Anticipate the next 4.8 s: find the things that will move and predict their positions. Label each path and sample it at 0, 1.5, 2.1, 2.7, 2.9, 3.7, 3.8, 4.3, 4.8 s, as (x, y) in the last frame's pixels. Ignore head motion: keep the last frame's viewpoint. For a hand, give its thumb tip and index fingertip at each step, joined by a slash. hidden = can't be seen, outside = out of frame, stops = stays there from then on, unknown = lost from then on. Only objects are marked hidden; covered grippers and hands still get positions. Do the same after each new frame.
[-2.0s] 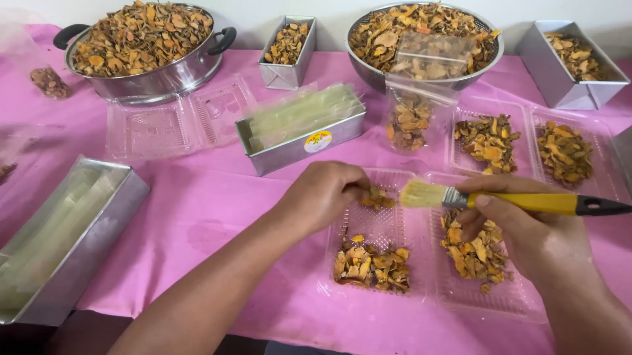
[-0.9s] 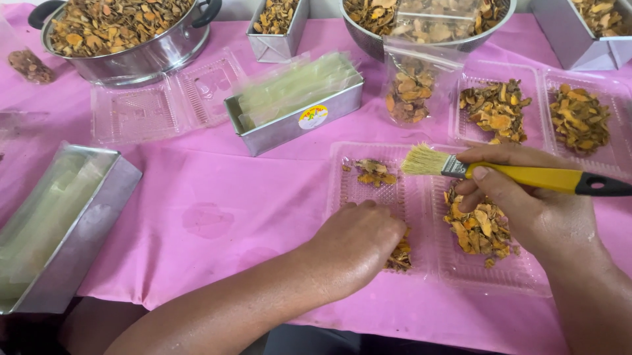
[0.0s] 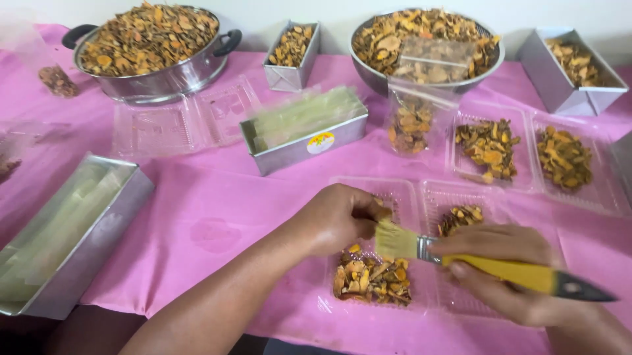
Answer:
yellow-handled paintbrush: (486, 266) (463, 213) (488, 212) (487, 218) (485, 218) (482, 218) (484, 218) (480, 242) (463, 222)
left hand: (373, 232)/(387, 227) (374, 208)/(379, 214) (378, 237)/(383, 238) (381, 210)/(383, 208) (362, 193)/(359, 198) (351, 254)/(364, 266) (342, 246)/(355, 260) (376, 212)/(378, 204) (363, 192)/(365, 195)
right hand: (451, 267)/(433, 248) (443, 211)/(432, 190) (456, 205)/(449, 186) (458, 213)/(451, 193) (454, 211)/(451, 192) (455, 210)/(448, 193) (455, 210)/(450, 194) (451, 241)/(438, 216) (445, 220)/(429, 201)

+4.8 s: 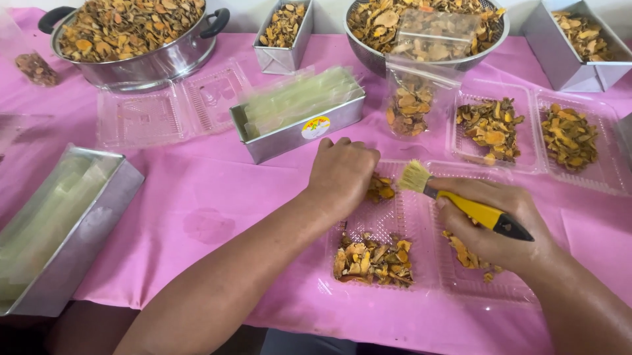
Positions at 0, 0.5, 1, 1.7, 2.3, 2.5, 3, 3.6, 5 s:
yellow-handled paintbrush: (464, 204) (474, 206) (482, 204) (510, 182) (509, 186) (512, 186) (506, 187) (507, 203) (508, 181)
left hand: (360, 175)/(362, 178) (376, 259)/(380, 266) (395, 227)/(401, 228) (384, 196)/(389, 187) (376, 170)/(375, 176) (370, 183)/(371, 190) (338, 253)/(347, 265) (344, 225)/(356, 236) (373, 186)/(377, 194)
right hand: (445, 203)/(428, 183) (451, 201)/(438, 182) (451, 198)/(443, 180) (481, 182)/(462, 160) (475, 182)/(458, 164) (478, 181)/(461, 162) (471, 181)/(454, 166) (476, 202)/(462, 182) (476, 181)/(460, 167)

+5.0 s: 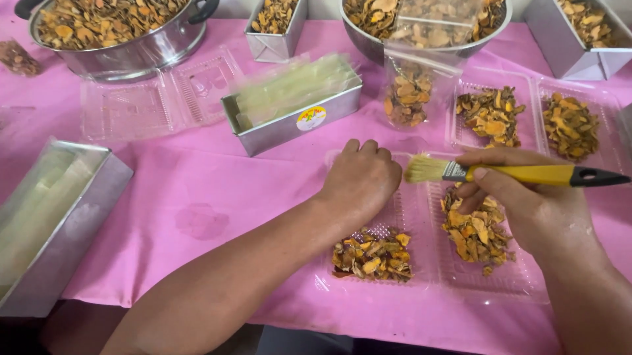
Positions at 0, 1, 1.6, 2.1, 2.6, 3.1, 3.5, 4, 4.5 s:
yellow-handled paintbrush: (511, 174) (518, 182) (518, 183) (516, 192) (510, 194) (492, 217) (496, 202) (459, 200) (462, 199)
left hand: (371, 179)/(375, 188) (380, 240)/(382, 253) (369, 193)/(370, 189) (350, 179)/(354, 191) (388, 240)/(395, 245) (374, 188)/(377, 192) (365, 167)/(367, 167) (358, 198)/(358, 214) (350, 249)/(360, 260)
right hand: (477, 174)/(460, 160) (491, 184)/(472, 168) (483, 175)/(467, 154) (475, 185)/(466, 167) (469, 185)/(460, 168) (454, 208)/(440, 190) (458, 202)/(449, 174) (439, 201)/(423, 180) (441, 196)/(426, 181)

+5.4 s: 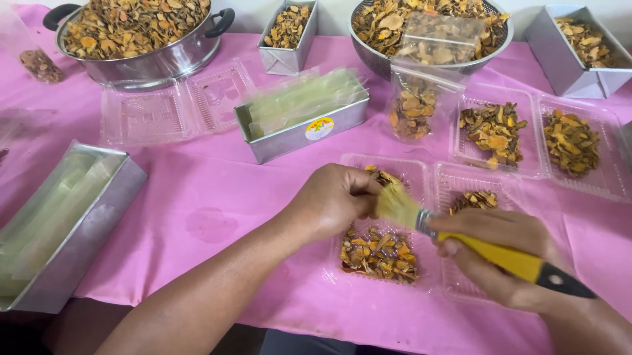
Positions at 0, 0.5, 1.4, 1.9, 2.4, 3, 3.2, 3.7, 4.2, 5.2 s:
yellow-handled paintbrush: (482, 248) (521, 194) (515, 190) (476, 251) (513, 191) (526, 185) (524, 186) (519, 188) (519, 192) (508, 233)
left hand: (378, 206)/(392, 206) (373, 160)/(381, 164) (359, 250)/(367, 260) (365, 234)/(384, 204) (377, 209)/(387, 147) (368, 176)/(368, 182) (362, 204)/(363, 213) (355, 248)/(358, 250) (375, 236)/(382, 239) (374, 211)/(380, 201)
right hand: (446, 244)/(427, 223) (484, 192)/(466, 178) (479, 188)/(461, 173) (451, 250)/(429, 229) (486, 196)/(466, 175) (498, 184)/(479, 165) (495, 184)/(478, 165) (489, 185)/(472, 168) (485, 193)/(466, 173) (478, 242)/(452, 224)

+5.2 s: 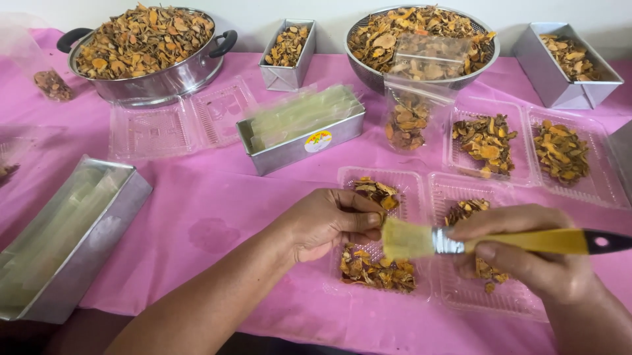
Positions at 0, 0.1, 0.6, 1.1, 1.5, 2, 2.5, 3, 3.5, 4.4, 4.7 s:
yellow-handled paintbrush: (504, 242) (501, 236) (517, 199) (519, 197) (511, 199) (510, 202) (509, 202) (510, 206) (474, 245) (511, 223) (507, 250)
left hand: (375, 222)/(381, 213) (375, 221)/(381, 211) (378, 194)/(386, 186) (372, 206)/(376, 210) (365, 267)/(374, 276) (368, 276)/(375, 291) (351, 270)/(366, 274) (364, 251)/(381, 257) (371, 227)/(386, 220) (384, 202)/(388, 189) (382, 203)/(387, 190)
right hand: (476, 251)/(450, 234) (473, 238)/(450, 220) (482, 198)/(466, 182) (485, 190)/(471, 175) (478, 193)/(464, 178) (477, 193)/(460, 179) (476, 195)/(459, 179) (475, 199)/(460, 181) (445, 242)/(429, 224) (477, 219)/(461, 197) (469, 245)/(446, 231)

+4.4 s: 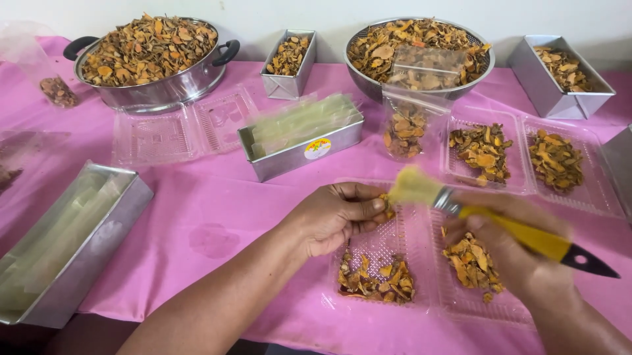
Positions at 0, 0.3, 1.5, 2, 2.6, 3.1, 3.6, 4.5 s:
yellow-handled paintbrush: (502, 227) (498, 252) (500, 216) (499, 216) (492, 246) (483, 234) (493, 215) (489, 214)
orange dried turmeric slice: hidden hidden hidden hidden (384, 223) (384, 209) hidden hidden
left hand: (380, 207)/(384, 194) (378, 207)/(382, 195) (376, 291)/(382, 296) (370, 276)/(382, 288) (378, 224)/(381, 225) (377, 212)/(380, 212) (371, 193)/(382, 198) (301, 284)/(299, 292)
right hand: (469, 223)/(454, 202) (461, 248)/(439, 234) (468, 202)/(457, 184) (467, 204)/(457, 184) (458, 241)/(442, 230) (455, 231)/(440, 215) (462, 210)/(449, 195) (461, 209)/(448, 196)

